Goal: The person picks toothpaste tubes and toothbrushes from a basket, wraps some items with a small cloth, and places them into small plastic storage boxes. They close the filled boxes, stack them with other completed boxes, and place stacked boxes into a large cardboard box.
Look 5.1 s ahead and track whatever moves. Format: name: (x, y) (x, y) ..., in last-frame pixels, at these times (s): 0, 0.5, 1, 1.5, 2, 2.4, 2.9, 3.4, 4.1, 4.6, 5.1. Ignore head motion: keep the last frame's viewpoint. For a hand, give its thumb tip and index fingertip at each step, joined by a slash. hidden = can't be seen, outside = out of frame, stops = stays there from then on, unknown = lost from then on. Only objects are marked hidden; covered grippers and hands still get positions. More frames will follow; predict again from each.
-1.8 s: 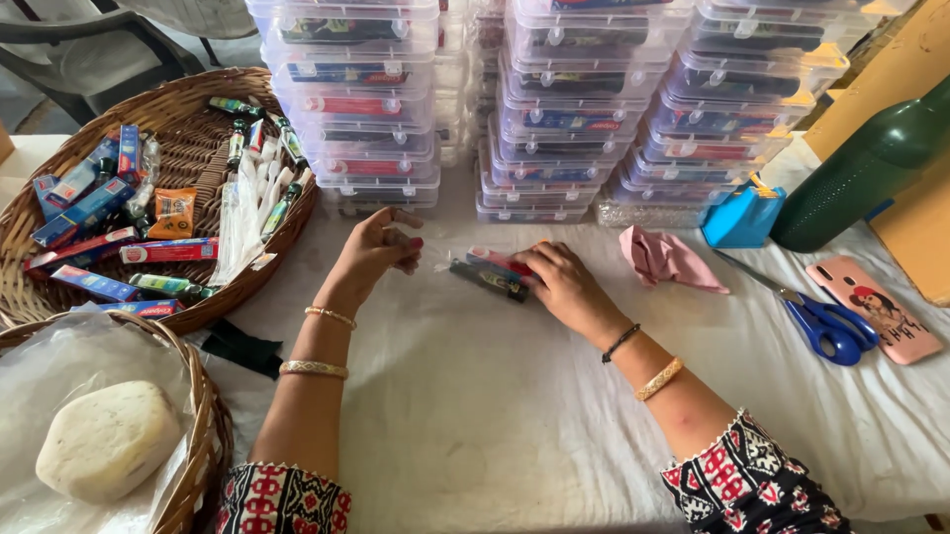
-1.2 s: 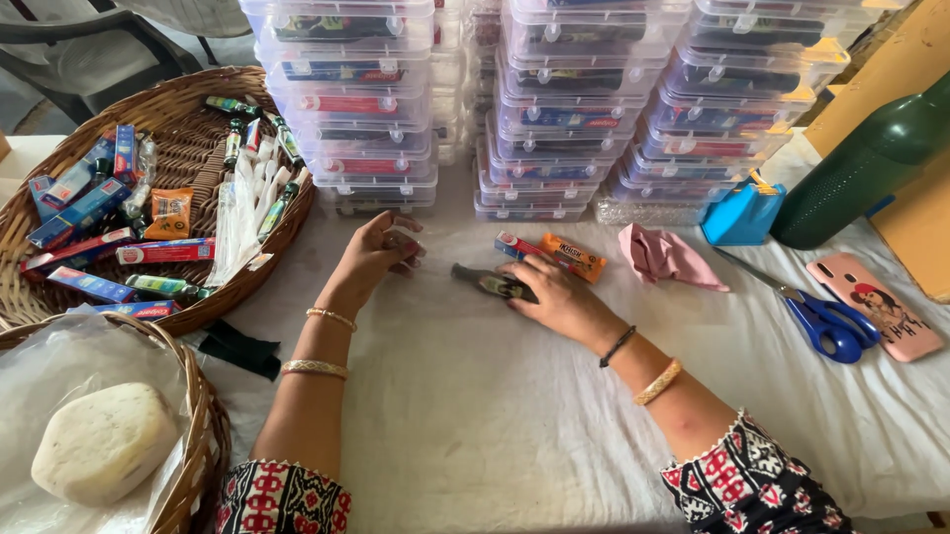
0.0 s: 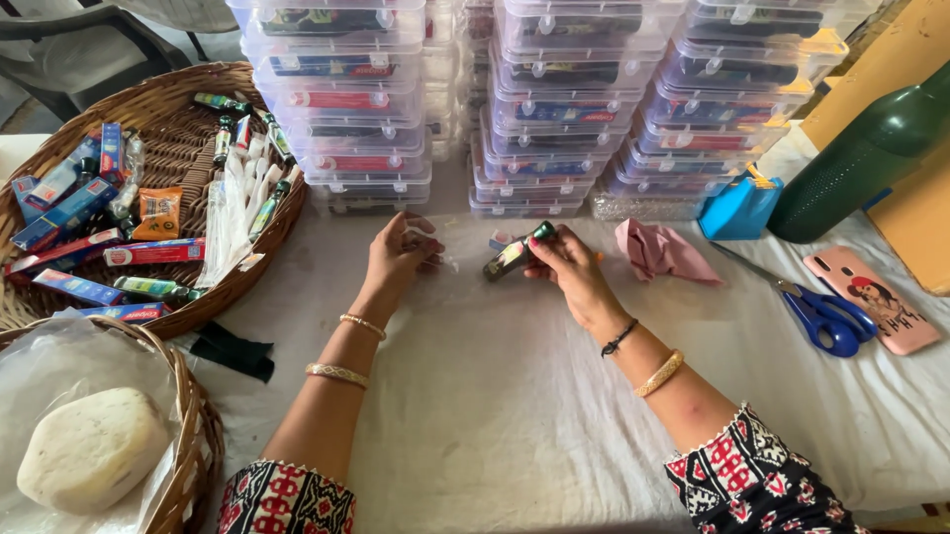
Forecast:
small dark hair oil bottle: (517, 252) (471, 287) (445, 295) (442, 303) stops
red and blue toothpaste carton: (502, 242) (502, 242) (502, 242) (502, 242) (502, 242) (529, 252) (545, 246) (552, 251) (476, 276) (444, 284) (448, 286)
orange soap packet: (597, 257) (597, 257) (597, 257) (597, 257) (597, 257) (597, 257) (597, 257) (597, 257) (597, 257) (597, 257) (558, 255)
clear plastic pouch: (457, 267) (456, 273) (449, 279) stops
right hand: (538, 244)/(537, 240) (512, 269)/(501, 266) (478, 318)/(472, 285) (489, 314)/(472, 285) (483, 330)/(459, 298) (539, 263)/(539, 240) (573, 231)/(562, 227) (587, 224)/(578, 226) (519, 263)/(515, 254) (510, 267)/(498, 244) (556, 272)/(562, 238)

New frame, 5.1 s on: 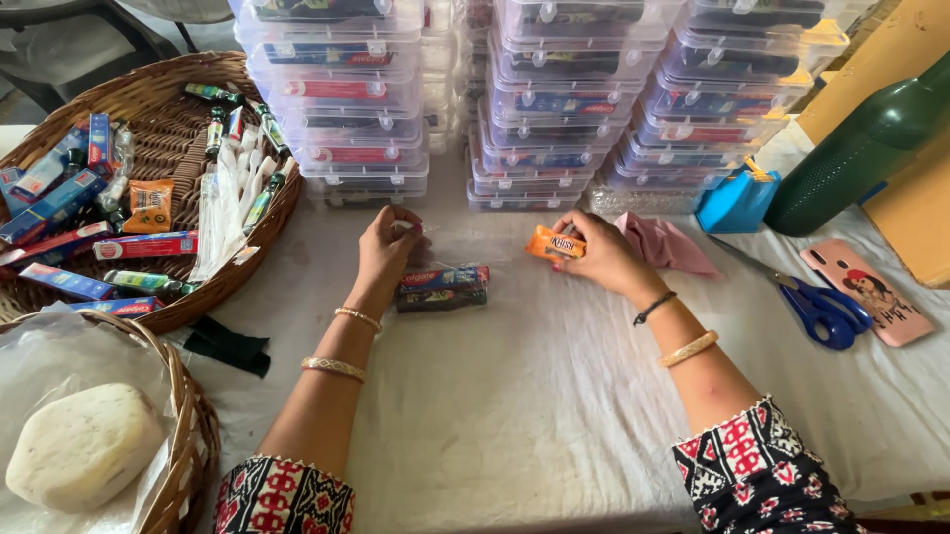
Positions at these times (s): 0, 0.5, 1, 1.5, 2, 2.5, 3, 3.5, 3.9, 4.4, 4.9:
small dark hair oil bottle: (441, 300) (441, 300) (441, 300) (441, 300) (412, 304) (430, 300) stops
red and blue toothpaste carton: (444, 277) (444, 277) (444, 277) (444, 277) (414, 285) (427, 279) stops
orange soap packet: (557, 246) (493, 259) (453, 260) (450, 261) (416, 264) (420, 256) stops
clear plastic pouch: (450, 276) (446, 276) (449, 276) (452, 277) (429, 281) stops
left hand: (420, 228)/(417, 222) (420, 230)/(417, 225) (423, 232)/(418, 224) (428, 228)/(420, 218) (508, 276)/(486, 246) (503, 288)/(493, 244) (499, 282)/(494, 242) (492, 273)/(486, 231) (556, 264)/(553, 212) outside outside
right hand: (553, 265)/(559, 231) (512, 268)/(504, 236) (507, 257)/(503, 222) (516, 251)/(497, 221) (528, 247)/(530, 222) (563, 248)/(565, 238) (793, 252)/(822, 230) outside outside outside outside

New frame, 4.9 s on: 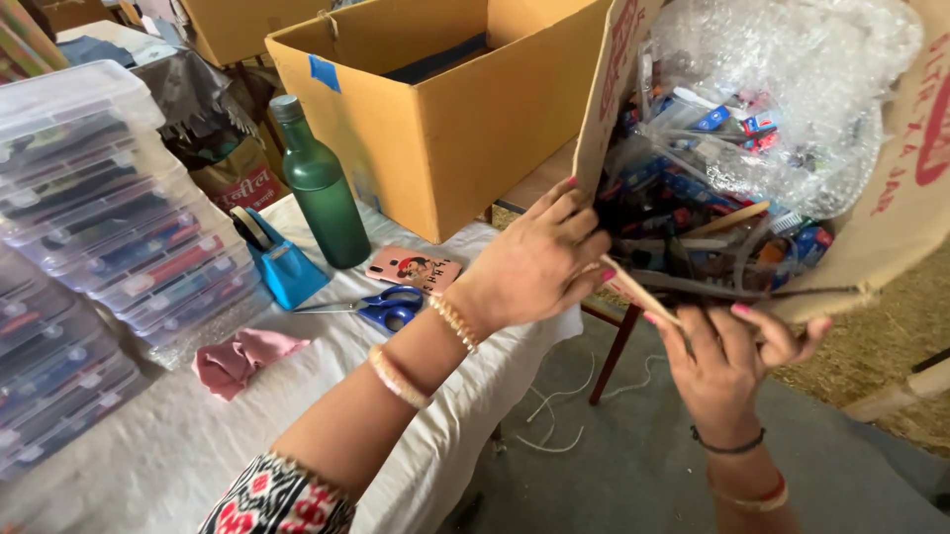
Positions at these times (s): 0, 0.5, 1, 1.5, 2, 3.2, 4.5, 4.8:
red-printed Citizen cardboard box: (764, 156) (764, 169) (748, 152) (732, 152) (677, 181) stops
large yellow cardboard box: (438, 104) (438, 104) (438, 104) (438, 104) (438, 104) (473, 71) stops
left hand: (599, 277)/(597, 249) (569, 291)/(583, 269) (541, 308)/(559, 248) (337, 430)/(336, 411) (328, 459)/(326, 431) (318, 462)/(320, 431) (386, 258)/(394, 202) (427, 195)/(449, 139)
right hand: (653, 327)/(682, 324) (655, 340)/(677, 348) (667, 245)/(707, 258) (772, 117)/(801, 95) (607, 112)/(618, 87) (480, 152)/(505, 129) (442, 178)/(462, 169) (451, 182)/(465, 166)

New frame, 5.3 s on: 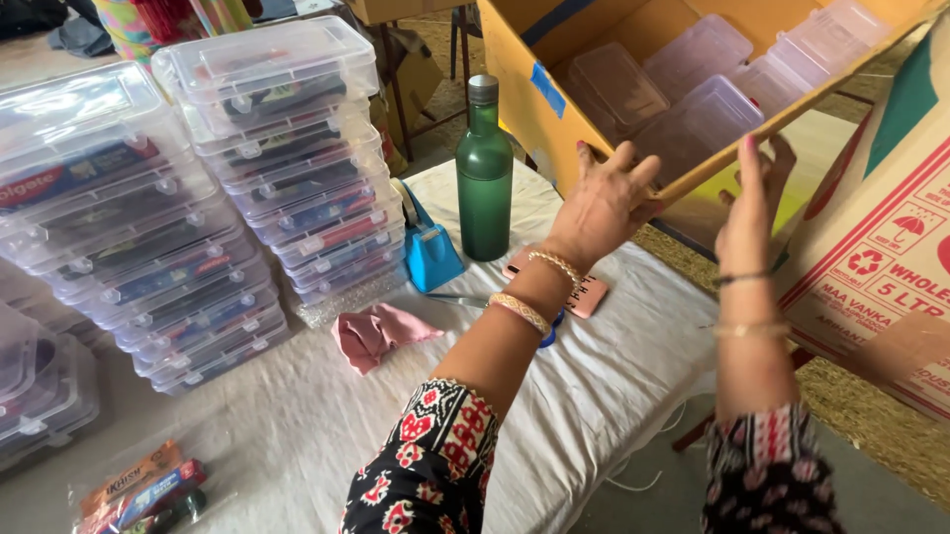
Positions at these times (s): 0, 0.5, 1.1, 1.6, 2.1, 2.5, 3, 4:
large yellow cardboard box: (683, 82) (674, 81) (672, 96) (650, 106) (648, 100) (669, 105) (662, 104) (662, 79)
clear lilac hinged plastic box: (698, 126) (698, 126) (698, 126) (673, 122) (675, 39) (663, 346) (519, 272) (519, 272)
left hand: (656, 205)/(651, 176) (639, 212)/(632, 191) (642, 228)/(621, 205) (631, 231)/(611, 212) (630, 234)/(619, 208) (616, 236)/(623, 211) (609, 240)/(624, 208) (605, 254)/(626, 214)
right hand: (755, 143)/(774, 136) (778, 103)/(854, 51) (775, 80)/(808, 17) (693, 44)/outside (713, 36)/outside (711, 305)/(694, 274) (666, 189)/(663, 212) (587, 145)/(604, 123)

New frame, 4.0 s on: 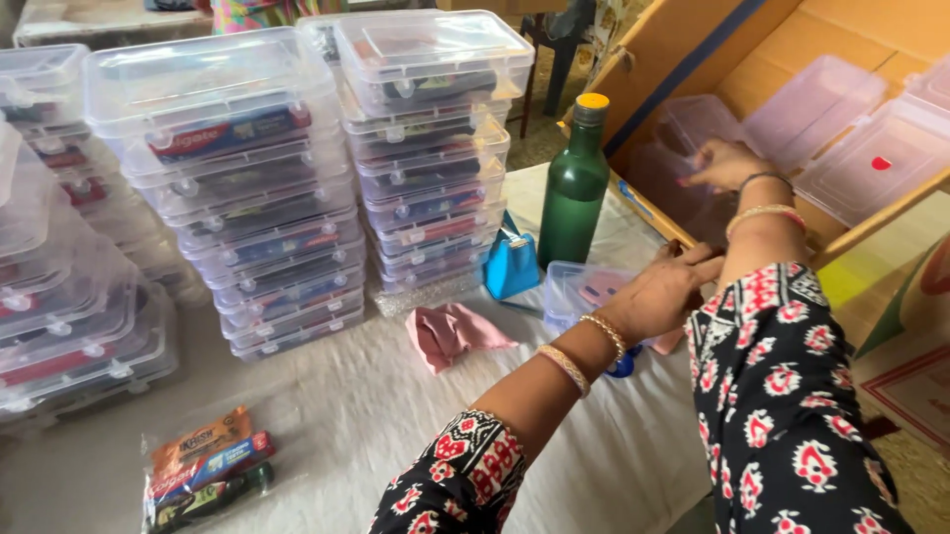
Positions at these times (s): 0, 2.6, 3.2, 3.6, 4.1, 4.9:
pink cloth: (453, 332) (453, 332) (453, 332) (453, 332) (453, 332) (431, 356)
large yellow cardboard box: (787, 133) (654, 195) stops
clear lilac hinged plastic box: (597, 298) (597, 298) (579, 314) (557, 315) (548, 319) (329, 432)
clear lilac hinged plastic box: (701, 133) (695, 327) stops
left hand: (700, 310)/(736, 274) (468, 487)/(478, 473) outside/(405, 509) (383, 524)/(395, 504) (374, 512)/(384, 494) (314, 451)/(303, 404)
right hand: (679, 184)/(698, 164) (676, 295)/(690, 260) (599, 350)/(602, 293) (570, 345)/(574, 307) (559, 335)/(571, 305) (427, 356)/(424, 337)

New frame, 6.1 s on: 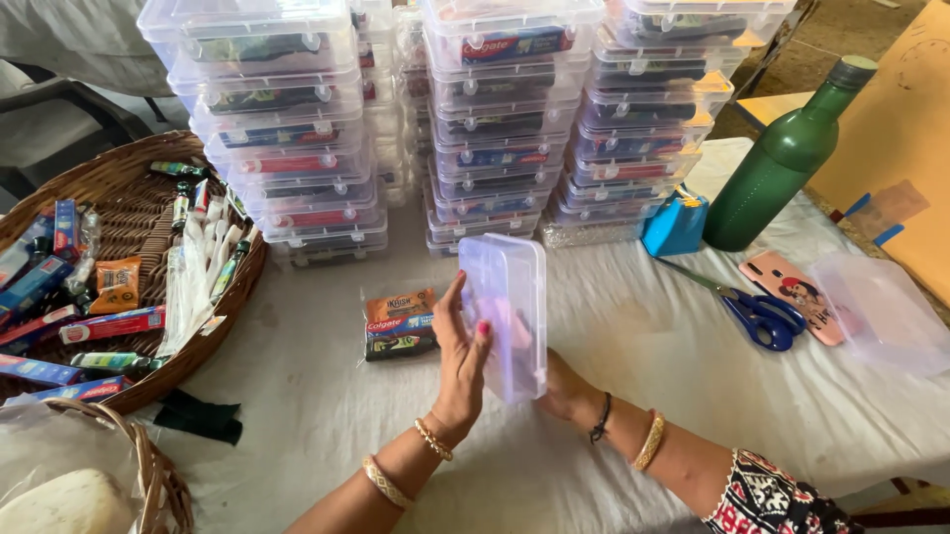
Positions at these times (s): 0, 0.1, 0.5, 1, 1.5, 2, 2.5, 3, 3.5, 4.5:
small dark hair oil bottle: (401, 347) (401, 347) (401, 347) (401, 347) (401, 347) (401, 347) (401, 347) (401, 347) (401, 347) (428, 341)
orange soap packet: (399, 306) (399, 306) (399, 306) (399, 306) (399, 306) (399, 306) (399, 306) (399, 306) (399, 306) (374, 308)
pink cloth: (505, 323) (517, 323) (560, 296) (610, 285) (634, 284) (634, 284) (623, 291) (516, 333) (581, 301) (691, 261)
clear lilac hinged plastic box: (503, 316) (508, 314) (506, 312) (513, 313) (514, 305) (550, 311) (537, 304) stops
left hand: (483, 322)/(461, 276) (493, 331)/(465, 276) (452, 305)/(415, 236) (489, 355)/(482, 284) (493, 331)/(466, 273) (523, 363)/(505, 293) (511, 352)/(470, 268) (510, 347)/(474, 268) (512, 347)/(466, 268) (455, 360)/(459, 296)
right hand: (520, 325)/(487, 314) (522, 319)/(491, 308) (552, 287)/(543, 292) (584, 284)/(596, 241) (552, 314)/(539, 286) (607, 249)/(622, 234) (618, 290)/(609, 266) (524, 343)/(506, 321) (586, 290)/(582, 276) (584, 283)/(576, 246)

